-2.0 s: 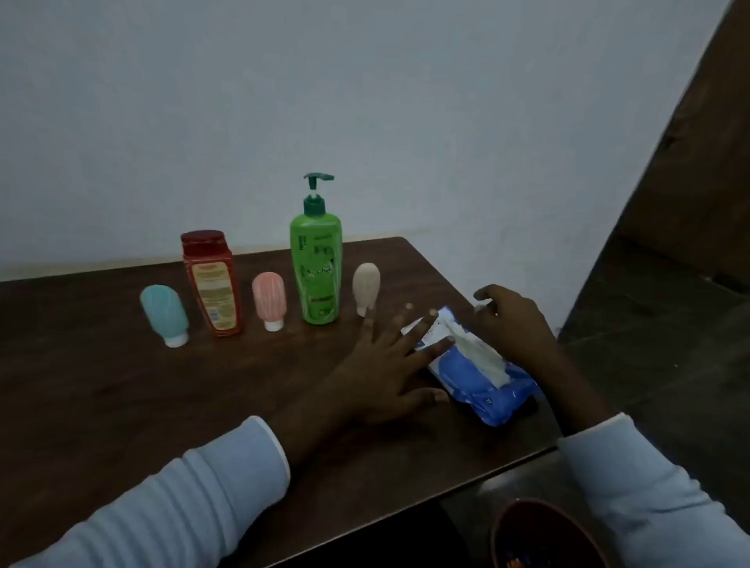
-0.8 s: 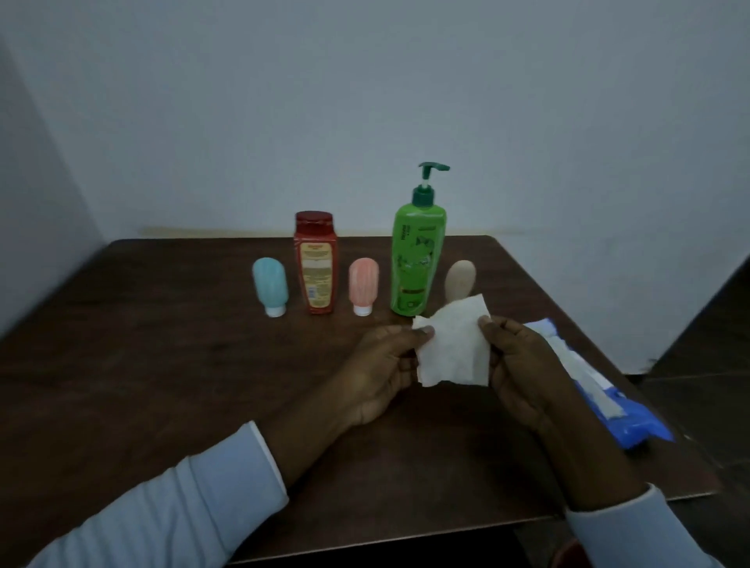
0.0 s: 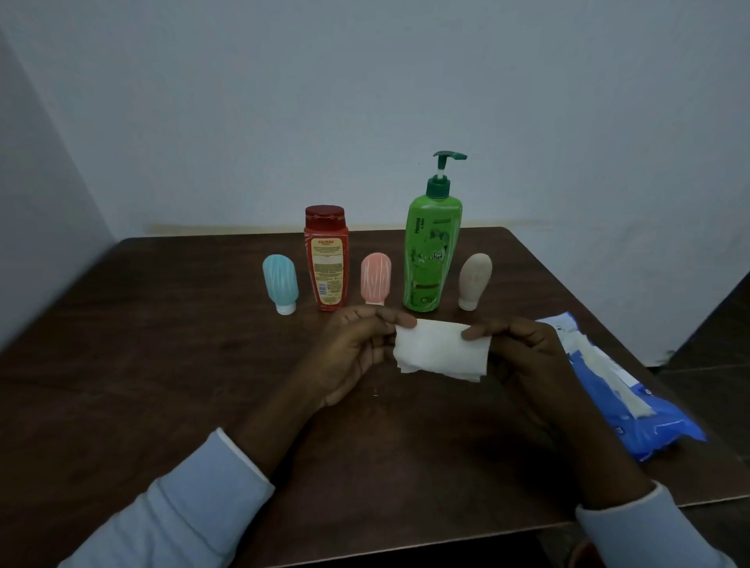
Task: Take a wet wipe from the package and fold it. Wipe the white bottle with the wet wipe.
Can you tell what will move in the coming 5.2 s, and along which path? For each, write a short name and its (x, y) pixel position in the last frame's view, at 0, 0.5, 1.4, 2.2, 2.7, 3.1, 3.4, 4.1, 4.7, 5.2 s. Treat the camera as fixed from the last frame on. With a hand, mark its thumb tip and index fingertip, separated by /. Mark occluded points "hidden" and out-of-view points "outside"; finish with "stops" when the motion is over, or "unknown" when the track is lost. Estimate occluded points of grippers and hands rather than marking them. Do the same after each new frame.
white wet wipe: (442, 349) (427, 360) (428, 336) (433, 347) (488, 309) (541, 286) (540, 288) (511, 297) (357, 320) (346, 364)
small white squeeze bottle: (473, 281) (473, 281) (473, 281) (473, 281) (473, 281) (473, 281) (472, 278) (390, 333) (355, 370) (344, 368)
left hand: (389, 326)/(412, 326) (410, 354)/(417, 325) (413, 343)/(403, 300) (416, 350)/(406, 300) (419, 343)/(419, 320) (475, 312)/(466, 328) (482, 306)/(454, 303) (366, 365)/(363, 348) (312, 363)/(330, 343) (313, 360)/(328, 344)
right hand: (478, 341)/(467, 338) (464, 319)/(455, 334) (442, 336)/(436, 319) (451, 330)/(449, 321) (508, 305)/(506, 296) (562, 287)/(564, 281) (560, 287)/(562, 279) (518, 298)/(521, 281) (372, 337)/(357, 322) (361, 385)/(341, 372)

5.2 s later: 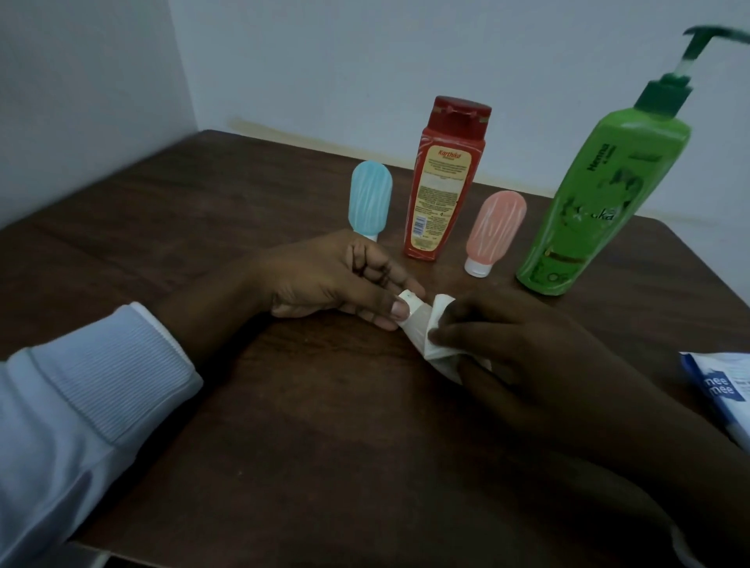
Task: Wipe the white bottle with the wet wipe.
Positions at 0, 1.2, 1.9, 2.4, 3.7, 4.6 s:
white wet wipe: (443, 329) (450, 308) (445, 310) (450, 318) (434, 301) (444, 296)
small white squeeze bottle: (429, 335) (446, 338) (442, 339) (444, 339) (445, 335) (451, 334)
right hand: (462, 367)/(431, 339) (464, 313)/(456, 319) (460, 334)/(438, 322) (468, 339)/(454, 331) (461, 320)/(437, 316) (467, 308)/(438, 302)

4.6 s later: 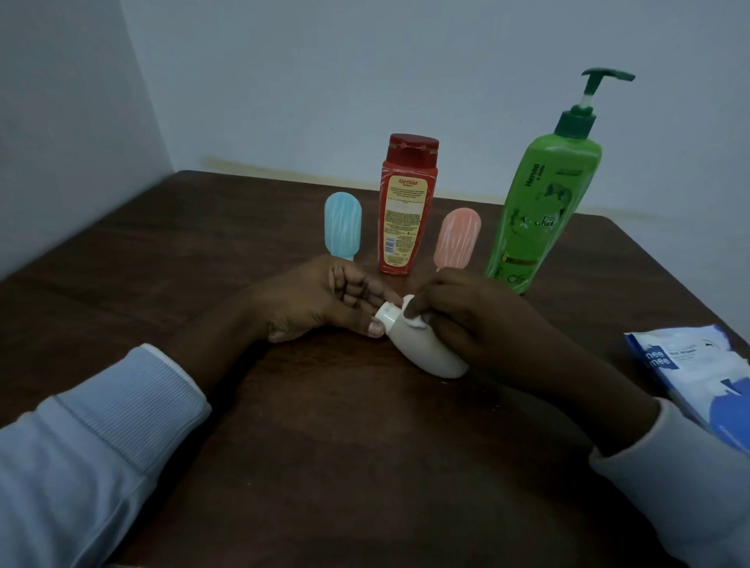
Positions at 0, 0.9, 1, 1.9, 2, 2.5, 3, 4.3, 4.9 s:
white wet wipe: (412, 312) (472, 372) (450, 333) (420, 306) (422, 307) (506, 368) (445, 309) (485, 326) (488, 365)
left hand: (370, 334)/(397, 307) (376, 326)/(395, 306) (377, 324)/(394, 305) (377, 334)/(402, 304) (378, 335)/(403, 304) (375, 327)/(397, 296) (395, 303)/(402, 306) (391, 319)/(409, 311) (392, 316)/(409, 310)
right hand: (434, 320)/(408, 318) (477, 374)/(463, 374) (467, 344)/(452, 341) (452, 318)/(422, 307) (448, 321)/(423, 310) (490, 341)/(484, 344) (469, 315)/(444, 303) (495, 315)/(476, 315) (498, 361)/(483, 369)

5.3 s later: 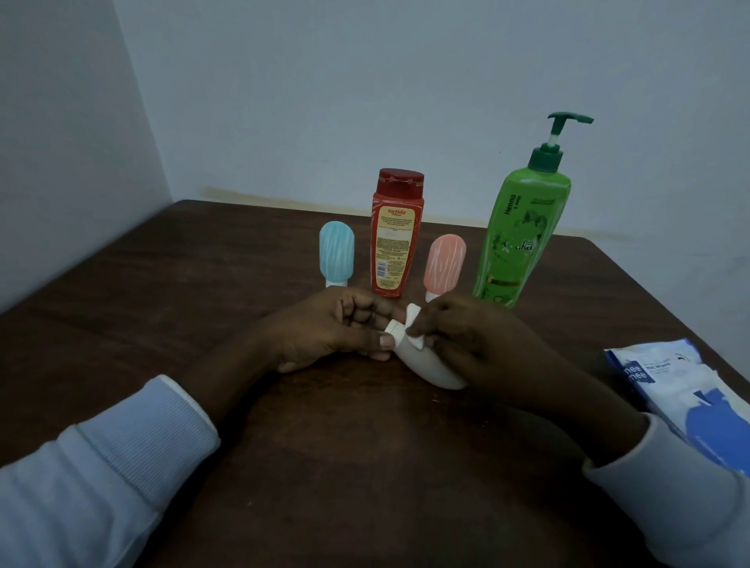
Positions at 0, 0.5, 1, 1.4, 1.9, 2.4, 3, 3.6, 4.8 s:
white wet wipe: (415, 326) (442, 348) (406, 331) (399, 334) (410, 334) (412, 334) (440, 338) (448, 332) (433, 306)
small white squeeze bottle: (424, 360) (425, 357) (427, 362) (424, 370) (426, 363) (427, 364) (435, 361) (427, 349) (402, 267)
left hand: (384, 344)/(403, 323) (382, 339)/(398, 321) (382, 338)/(398, 326) (383, 339)/(398, 331) (384, 344)/(397, 331) (379, 353)/(399, 329) (381, 355)/(396, 328) (377, 336)/(389, 313) (410, 325)/(399, 288)
right hand: (439, 345)/(413, 338) (446, 358)/(437, 335) (427, 344)/(411, 337) (426, 355)/(406, 350) (425, 342)/(410, 337) (443, 344)/(423, 337) (461, 342)/(444, 339) (463, 330)/(447, 317) (448, 317)/(430, 298)

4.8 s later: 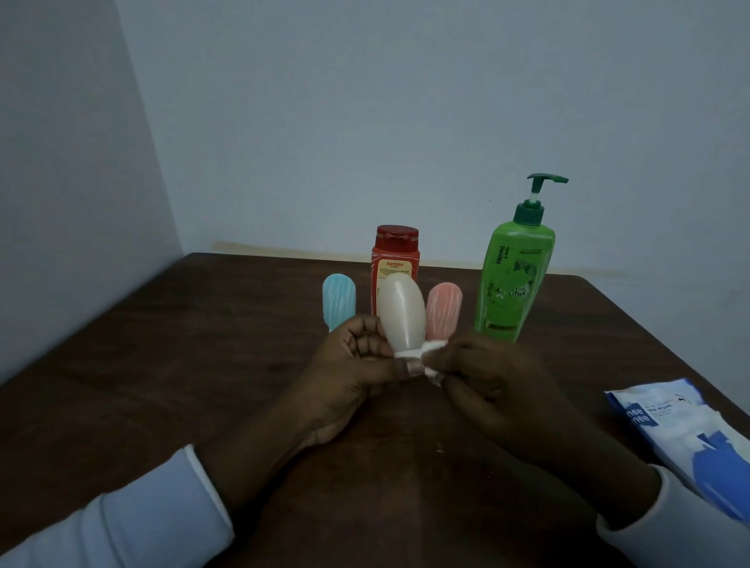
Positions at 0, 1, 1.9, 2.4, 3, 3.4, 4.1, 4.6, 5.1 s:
white wet wipe: (432, 355) (422, 340) (435, 344) (440, 322) (431, 336) (434, 341) (440, 349) (419, 361) (454, 356)
small white squeeze bottle: (402, 317) (418, 344) (424, 352) (433, 364) (408, 341) (402, 338) (400, 333) (387, 327) (398, 332)
left hand: (412, 374)/(400, 337) (421, 406)/(419, 353) (421, 381)/(438, 339) (425, 396)/(445, 349) (407, 350)/(415, 327) (403, 345)/(406, 323) (397, 345)/(406, 323) (396, 338)/(408, 322) (396, 352)/(395, 309)
right hand: (448, 366)/(430, 347) (445, 372)/(423, 363) (447, 364)/(427, 351) (464, 349)/(439, 323) (458, 362)/(432, 343) (450, 371)/(430, 356) (464, 358)/(440, 345) (440, 382)/(414, 359) (450, 363)/(435, 343)

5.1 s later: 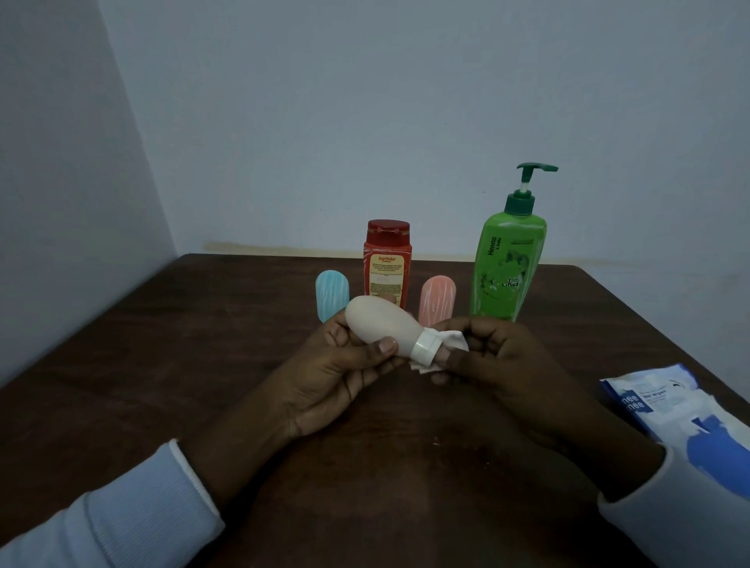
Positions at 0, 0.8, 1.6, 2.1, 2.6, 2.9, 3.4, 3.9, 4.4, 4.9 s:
white wet wipe: (445, 349) (419, 326) (434, 324) (431, 347) (544, 305) (580, 303) (611, 331) (646, 314) (601, 328) (598, 328)
small white squeeze bottle: (389, 327) (385, 325) (388, 324) (381, 323) (467, 335) (528, 359) (540, 349) (552, 323) (547, 312) (549, 312)
left hand: (387, 347)/(387, 304) (380, 323)/(393, 310) (392, 326)/(394, 312) (386, 328)/(384, 308) (477, 369)/(464, 305) (531, 387)/(521, 336) (541, 394)/(518, 359) (560, 354)/(533, 329) (549, 343)/(529, 339) (548, 341)/(533, 344)
right hand: (441, 357)/(427, 337) (434, 351)/(419, 315) (442, 340)/(434, 309) (435, 363)/(425, 335) (548, 304)/(547, 316) (587, 302)/(607, 318) (628, 322)/(647, 343) (650, 314)/(665, 337) (622, 325)/(614, 336) (616, 323)/(608, 334)

